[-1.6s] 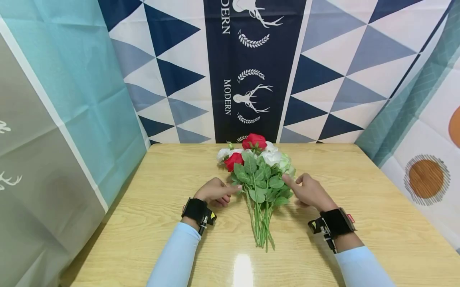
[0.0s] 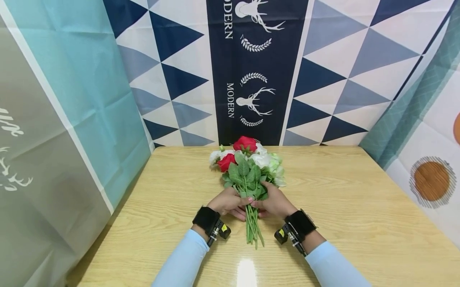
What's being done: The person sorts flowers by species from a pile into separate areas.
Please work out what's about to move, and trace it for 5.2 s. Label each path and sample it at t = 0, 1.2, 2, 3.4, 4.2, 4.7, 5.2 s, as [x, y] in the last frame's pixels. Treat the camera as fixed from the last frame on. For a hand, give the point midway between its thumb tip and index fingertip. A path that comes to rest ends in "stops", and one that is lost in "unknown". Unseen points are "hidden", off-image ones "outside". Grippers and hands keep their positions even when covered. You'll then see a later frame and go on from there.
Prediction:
bunch of artificial flowers: [249, 177] [225, 170] [215, 172] [195, 166] [197, 159] stops
red rose: [245, 145] [222, 141] [212, 141] [192, 138] [193, 137] [193, 137] [190, 132]
red rose: [226, 163] [205, 158] [195, 156] [175, 153] stops
left hand: [259, 204] [238, 195] [223, 194] [204, 188] [193, 182] [197, 167] [195, 164]
right hand: [264, 192] [243, 185] [253, 185] [210, 196] [247, 184] [254, 170] [257, 166]

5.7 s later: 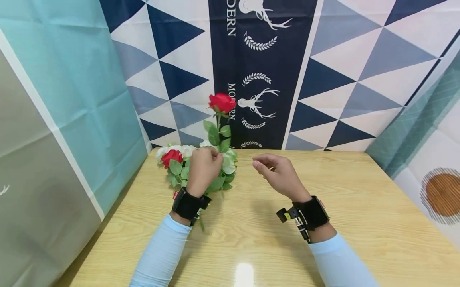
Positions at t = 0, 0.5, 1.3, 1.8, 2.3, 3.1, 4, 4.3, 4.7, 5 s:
red rose: [222, 104] [247, 124] [256, 130] [259, 137] [255, 125] [256, 135] [252, 166] stops
left hand: [226, 159] [257, 178] [257, 184] [261, 175] [266, 180] [237, 176] [176, 173] [184, 175] stops
right hand: [261, 162] [259, 163] [262, 165] [263, 163] [265, 162] [272, 167] [273, 187] stops

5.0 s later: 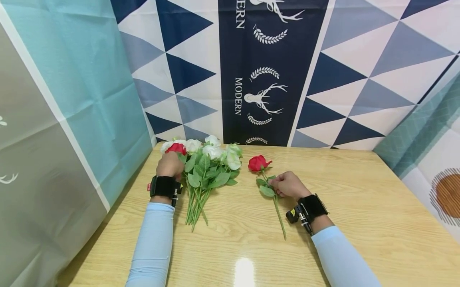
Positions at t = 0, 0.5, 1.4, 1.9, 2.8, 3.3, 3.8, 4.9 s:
red rose: [177, 150] [181, 139] [187, 136] [191, 135] [183, 104] [180, 98] [200, 94] [271, 128]
left hand: [186, 171] [187, 163] [191, 155] [198, 158] [192, 133] [191, 130] [211, 133] [267, 167]
right hand: [279, 185] [281, 183] [280, 181] [279, 181] [280, 179] [281, 173] [278, 163] [271, 155]

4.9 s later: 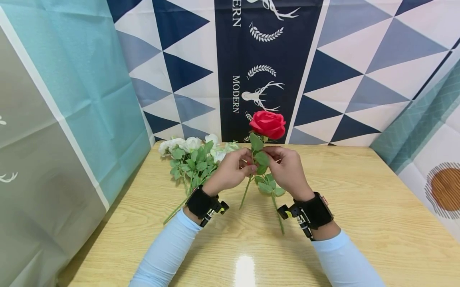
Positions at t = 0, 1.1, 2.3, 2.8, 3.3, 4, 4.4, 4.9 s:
red rose: [268, 126] [258, 145] [276, 140] [271, 154] [272, 161] stops
left hand: [264, 164] [261, 164] [238, 151] [217, 151] [208, 164] [208, 182] [204, 183] [201, 175]
right hand: [268, 153] [263, 161] [283, 163] [280, 175] [281, 181] [286, 170] [285, 167] [288, 162]

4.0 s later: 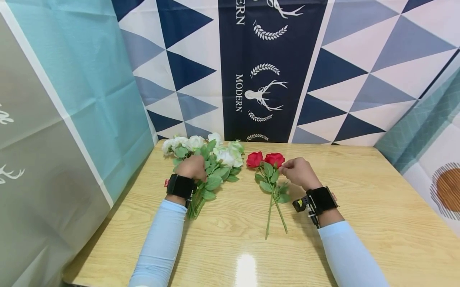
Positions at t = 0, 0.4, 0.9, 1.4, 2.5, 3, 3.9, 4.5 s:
white rose: [224, 156] [224, 156] [222, 148] [221, 121] [270, 115] [272, 116] [276, 118] [251, 151]
left hand: [211, 180] [207, 182] [204, 173] [210, 154] [265, 159] [268, 162] [261, 184] [261, 167]
right hand: [289, 170] [288, 166] [291, 162] [290, 159] [267, 155] [268, 156] [270, 156] [262, 164]

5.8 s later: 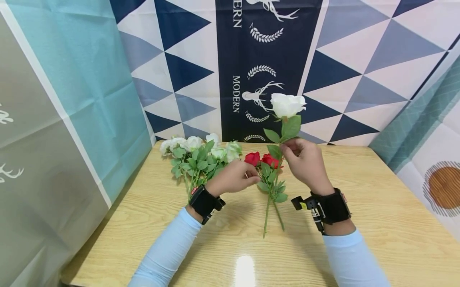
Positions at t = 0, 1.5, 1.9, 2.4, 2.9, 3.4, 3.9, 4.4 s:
white rose: [287, 106] [299, 155] stops
pale green rose: [233, 155] [233, 155] [233, 155] [231, 155] [232, 153] [232, 148] [222, 136] [221, 99]
left hand: [267, 181] [216, 175] [220, 181] [215, 182] [214, 174] [208, 170] [199, 152] [211, 135]
right hand: [289, 147] [322, 179] [321, 180] [321, 175] [319, 173] [319, 172] [320, 170] [317, 164]

